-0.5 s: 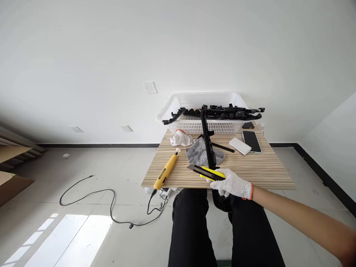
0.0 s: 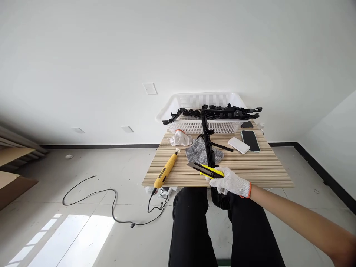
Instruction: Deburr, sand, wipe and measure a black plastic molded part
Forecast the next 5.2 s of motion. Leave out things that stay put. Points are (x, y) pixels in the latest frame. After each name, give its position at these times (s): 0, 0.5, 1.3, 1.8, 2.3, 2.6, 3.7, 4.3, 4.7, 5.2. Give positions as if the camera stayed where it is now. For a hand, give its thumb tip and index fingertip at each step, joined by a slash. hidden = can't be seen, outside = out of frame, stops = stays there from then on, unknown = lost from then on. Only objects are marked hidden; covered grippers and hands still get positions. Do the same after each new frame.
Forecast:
long black plastic molded part: (210, 154) (211, 154) (203, 160) (202, 161) (203, 161) (204, 160) (195, 156) stops
yellow and black utility knife: (208, 171) (211, 171) (230, 156) (232, 154) (219, 162) (199, 182) (224, 149) (220, 155) (217, 155) (219, 161)
right hand: (208, 184)/(207, 180) (211, 183)/(209, 180) (225, 167)/(224, 165) (223, 167)/(224, 165) (215, 177)/(214, 172) (201, 191)/(202, 191) (218, 163)/(217, 163) (215, 163)/(218, 167) (213, 165)/(217, 167) (215, 167)/(218, 170)

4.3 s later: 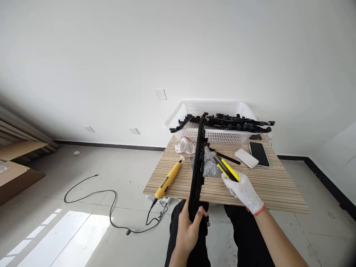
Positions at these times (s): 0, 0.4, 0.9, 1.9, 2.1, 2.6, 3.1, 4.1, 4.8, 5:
yellow and black utility knife: (227, 169) (224, 168) (226, 175) (221, 170) (221, 174) (217, 180) (217, 179) (222, 177) (224, 175) (225, 173)
right hand: (221, 178)/(225, 182) (220, 180)/(223, 182) (221, 183)/(224, 185) (217, 180)/(218, 179) (219, 176)/(220, 179) (218, 181)/(220, 183) (217, 182)/(219, 184) (223, 181)/(221, 181) (225, 183)/(222, 184) (226, 183)/(223, 184)

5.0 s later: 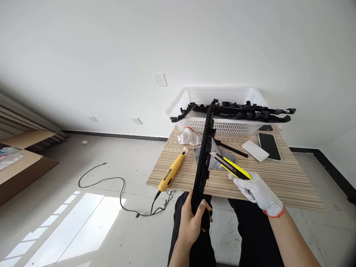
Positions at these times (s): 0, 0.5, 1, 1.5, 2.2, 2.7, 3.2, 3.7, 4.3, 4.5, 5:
long black plastic molded part: (204, 158) (204, 158) (204, 158) (205, 157) (206, 149) (204, 124) (204, 126) (204, 126) (204, 125) (204, 123) (207, 124)
yellow and black utility knife: (233, 167) (232, 168) (235, 166) (238, 173) (241, 165) (239, 155) (238, 163) (238, 164) (232, 170) (233, 169) (240, 165)
left hand: (205, 197)/(205, 195) (206, 197)/(205, 194) (206, 197)/(205, 194) (208, 201)/(196, 192) (221, 202)/(198, 170) (219, 159)/(202, 147) (220, 171)/(201, 151) (220, 173)/(202, 150) (220, 173)/(209, 154) (222, 169)/(211, 154) (226, 170)/(217, 160)
right hand: (233, 177)/(229, 178) (233, 180)/(229, 181) (231, 181)/(227, 181) (231, 190)/(227, 186) (236, 178)/(233, 176) (234, 162)/(234, 166) (237, 172)/(234, 178) (238, 172)/(235, 179) (238, 173)/(236, 180) (240, 169)/(235, 178) (247, 165)/(240, 171)

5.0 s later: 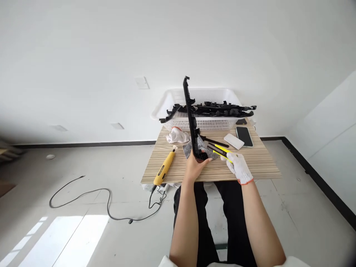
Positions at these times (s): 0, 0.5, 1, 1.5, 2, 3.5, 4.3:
long black plastic molded part: (192, 122) (194, 124) (193, 124) (193, 128) (188, 139) (202, 168) (207, 185)
yellow and black utility knife: (221, 153) (223, 153) (224, 156) (218, 161) (220, 164) (222, 154) (222, 151)
left hand: (211, 158)/(203, 152) (203, 155)/(200, 149) (193, 156)/(195, 149) (193, 156)/(200, 152) (192, 155)/(200, 157) (197, 155)/(206, 153) (203, 157)/(207, 154)
right hand: (226, 151)/(222, 158) (228, 155)/(223, 161) (226, 159)/(225, 165) (225, 160)/(226, 166) (225, 162)/(227, 168) (228, 157)/(227, 162) (227, 156)/(228, 163)

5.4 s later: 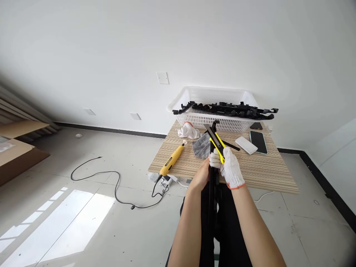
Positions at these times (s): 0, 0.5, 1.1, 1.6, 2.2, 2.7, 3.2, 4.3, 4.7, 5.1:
long black plastic molded part: (214, 178) (208, 165) (209, 169) (213, 161) (205, 156) (211, 147) (205, 137) (205, 135) (209, 132) (201, 129)
yellow and black utility knife: (216, 142) (232, 154) (239, 146) (231, 149) (222, 159) (226, 156) (224, 160) (223, 160) (231, 156) (228, 159)
left hand: (212, 154)/(218, 156) (207, 152)/(213, 151) (211, 157)/(214, 153) (216, 164)/(215, 152) (208, 159)/(208, 162) (213, 169)/(213, 164) (207, 157)/(204, 152) (204, 156)/(205, 152) (215, 172)/(213, 155) (205, 160)/(209, 155)
right hand: (224, 143)/(214, 153) (238, 156)/(238, 165) (245, 152)/(242, 160) (238, 153)/(236, 158) (229, 160)/(231, 163) (233, 157)/(233, 162) (232, 161)/(233, 165) (230, 162)/(229, 160) (234, 158)/(234, 155) (234, 162)/(232, 159)

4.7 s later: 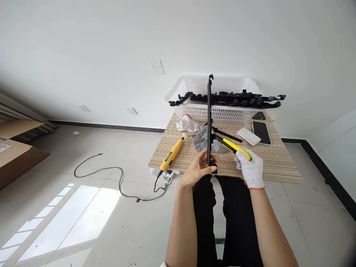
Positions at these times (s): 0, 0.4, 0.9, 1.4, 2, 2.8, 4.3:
long black plastic molded part: (210, 125) (201, 122) (207, 119) (208, 117) (205, 115) (208, 114) (214, 124)
yellow and black utility knife: (234, 148) (230, 152) (231, 149) (231, 149) (226, 154) (228, 153) (228, 149)
left hand: (217, 167)/(214, 148) (206, 154)/(210, 148) (201, 150)/(202, 143) (208, 161)/(206, 146) (208, 158)/(205, 142) (202, 151)/(201, 142) (200, 149)/(206, 146)
right hand: (237, 151)/(236, 148) (236, 154)/(234, 151) (235, 154)/(234, 151) (236, 155)/(234, 153) (236, 156)/(237, 158) (236, 155)/(236, 157) (238, 154)/(234, 153)

